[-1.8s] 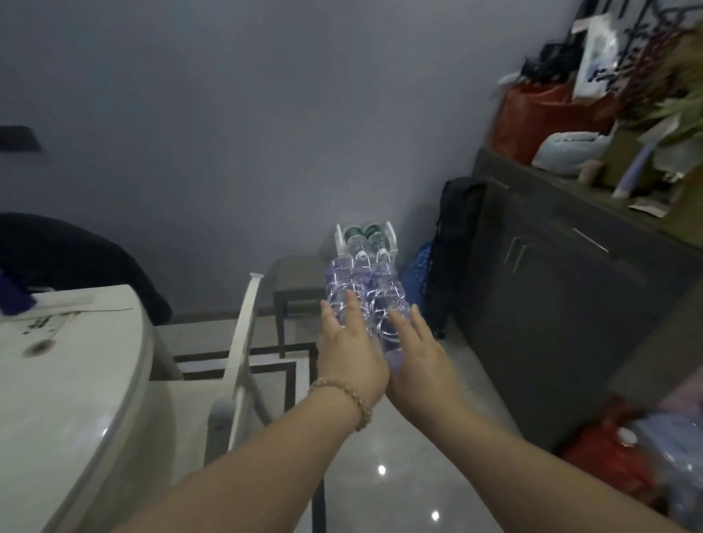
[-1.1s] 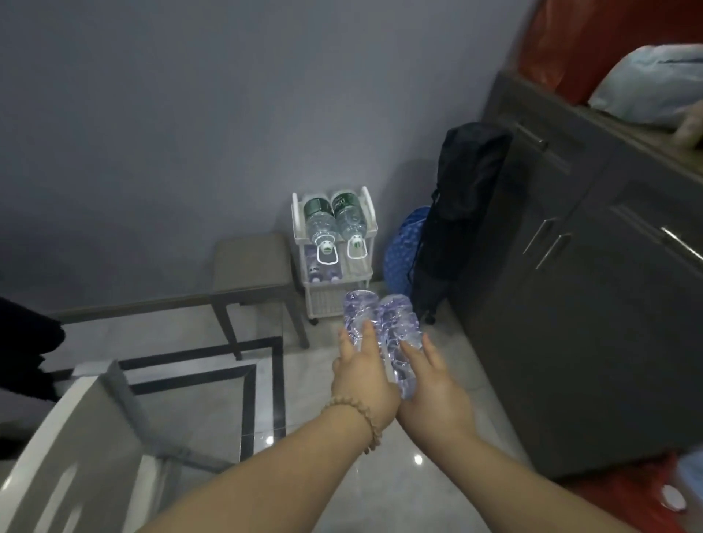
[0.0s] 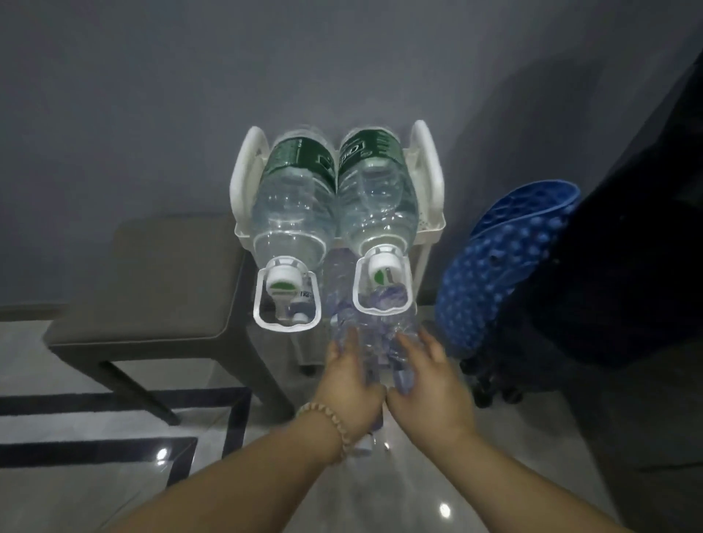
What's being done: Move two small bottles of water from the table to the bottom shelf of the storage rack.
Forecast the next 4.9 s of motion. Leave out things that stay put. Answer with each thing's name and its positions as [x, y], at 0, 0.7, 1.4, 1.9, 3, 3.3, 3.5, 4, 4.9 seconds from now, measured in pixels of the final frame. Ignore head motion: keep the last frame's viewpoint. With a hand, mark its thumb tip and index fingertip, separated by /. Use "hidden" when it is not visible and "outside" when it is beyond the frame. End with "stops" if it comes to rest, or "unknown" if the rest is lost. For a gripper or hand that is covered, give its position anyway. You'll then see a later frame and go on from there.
small clear water bottle: [349, 324] [356, 271] [361, 291] [361, 288] stops
small clear water bottle: [397, 335] [384, 274] [388, 288] [390, 286] [388, 280] [387, 276] [386, 276] [384, 277] [391, 282]
left hand: [376, 380]/[357, 317] [371, 284]/[359, 262] [360, 290]/[364, 276] [370, 328]/[361, 291] [366, 316]/[355, 286] [363, 315]/[354, 286] [366, 315]/[352, 284] [370, 317]/[353, 285] [355, 346]/[337, 303]
right hand: [387, 387]/[393, 331] [378, 320]/[378, 298] [378, 345]/[376, 299] [376, 331]/[372, 303] [377, 314]/[368, 284] [391, 319]/[380, 299] [387, 317]/[376, 292] [376, 297]/[374, 267] [368, 359]/[365, 322]

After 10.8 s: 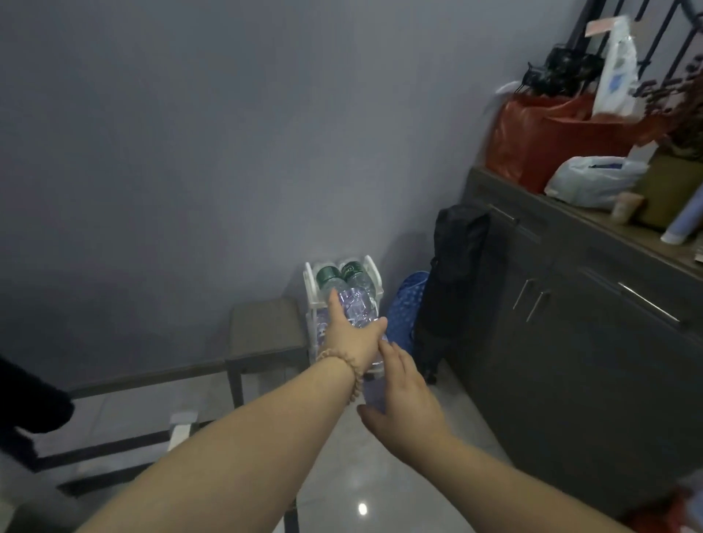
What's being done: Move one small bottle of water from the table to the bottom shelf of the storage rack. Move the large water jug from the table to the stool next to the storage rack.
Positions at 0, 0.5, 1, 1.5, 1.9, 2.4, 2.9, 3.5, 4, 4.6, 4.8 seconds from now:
small clear water bottle: [362, 324] [363, 275] [358, 265] [343, 268] [346, 271] [342, 271] [341, 270] [341, 270] [341, 270] hidden hidden
left hand: [384, 318]/[334, 287] [373, 266]/[350, 244] [349, 268]/[337, 248] [341, 279]/[334, 268] [337, 280]/[327, 267] [337, 281]/[326, 270] [338, 280]/[327, 266] [334, 254]/[321, 228] [288, 262]/[262, 220] outside unknown
right hand: [359, 400]/[381, 330] [367, 291]/[374, 263] [360, 266]/[365, 252] [339, 271]/[344, 258] [343, 278]/[343, 262] [339, 275]/[341, 262] [340, 275]/[340, 259] [340, 252]/[338, 228] [298, 266]/[291, 224] outside outside

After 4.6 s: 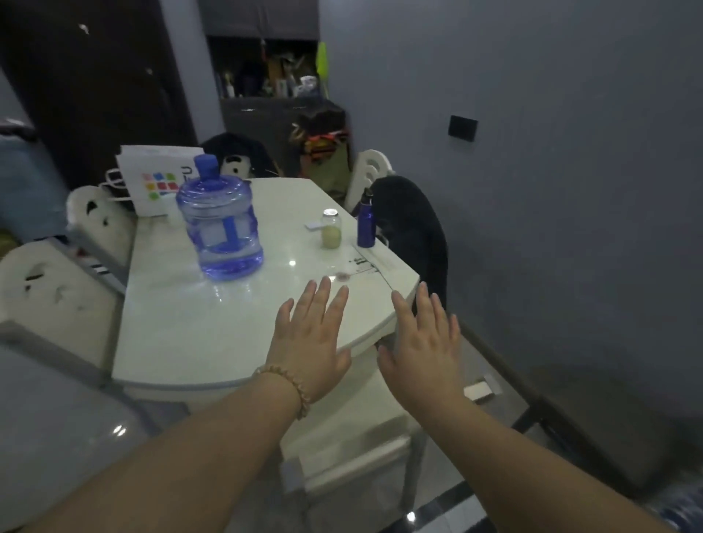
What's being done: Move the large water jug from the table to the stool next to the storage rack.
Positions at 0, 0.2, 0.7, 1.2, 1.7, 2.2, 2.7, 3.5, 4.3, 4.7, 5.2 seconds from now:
large blue water jug: [221, 225] [221, 225] [221, 225] [221, 225] [221, 225] [222, 228] [193, 260] [178, 302] [180, 299] [181, 301] [164, 324]
left hand: [354, 340]/[341, 282] [298, 310]/[284, 259] [168, 251]/[156, 210] [176, 215]/[174, 179] [188, 176]/[190, 146] [214, 176]/[221, 160] [177, 200]/[189, 187] [155, 242]/[169, 209] [159, 235]/[175, 217] [167, 234]/[179, 219] [128, 254]/[150, 236]
right hand: [382, 342]/[399, 286] [320, 306]/[334, 260] [210, 262]/[218, 225] [194, 243]/[199, 207] [208, 223]/[202, 188] [205, 229]/[203, 199] [173, 265]/[171, 231] [153, 311]/[147, 262] [159, 291]/[151, 259] [159, 289]/[156, 261] [118, 316]/[116, 286]

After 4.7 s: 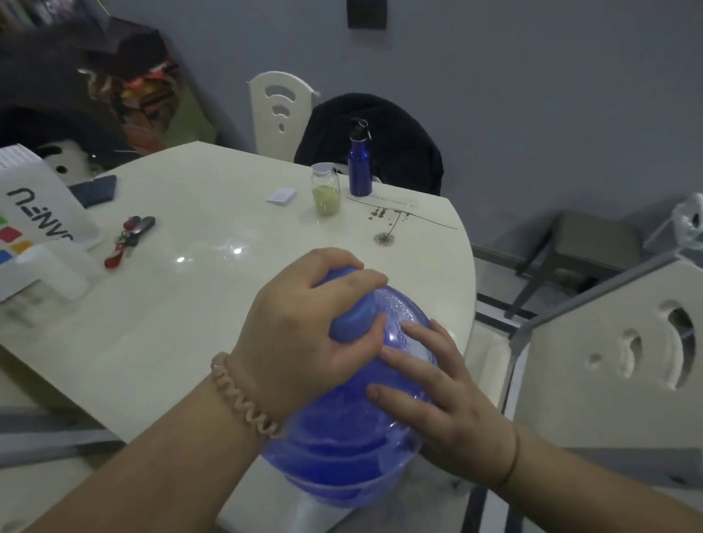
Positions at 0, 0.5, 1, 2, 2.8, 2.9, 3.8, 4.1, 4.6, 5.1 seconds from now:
large blue water jug: [348, 393] [448, 448] outside outside outside [701, 189] [644, 189] [639, 196] [638, 201] [637, 209]
left hand: [378, 310]/[372, 272] [580, 405]/[586, 336] unknown
right hand: [366, 406]/[364, 369] [496, 515]/[517, 477] unknown

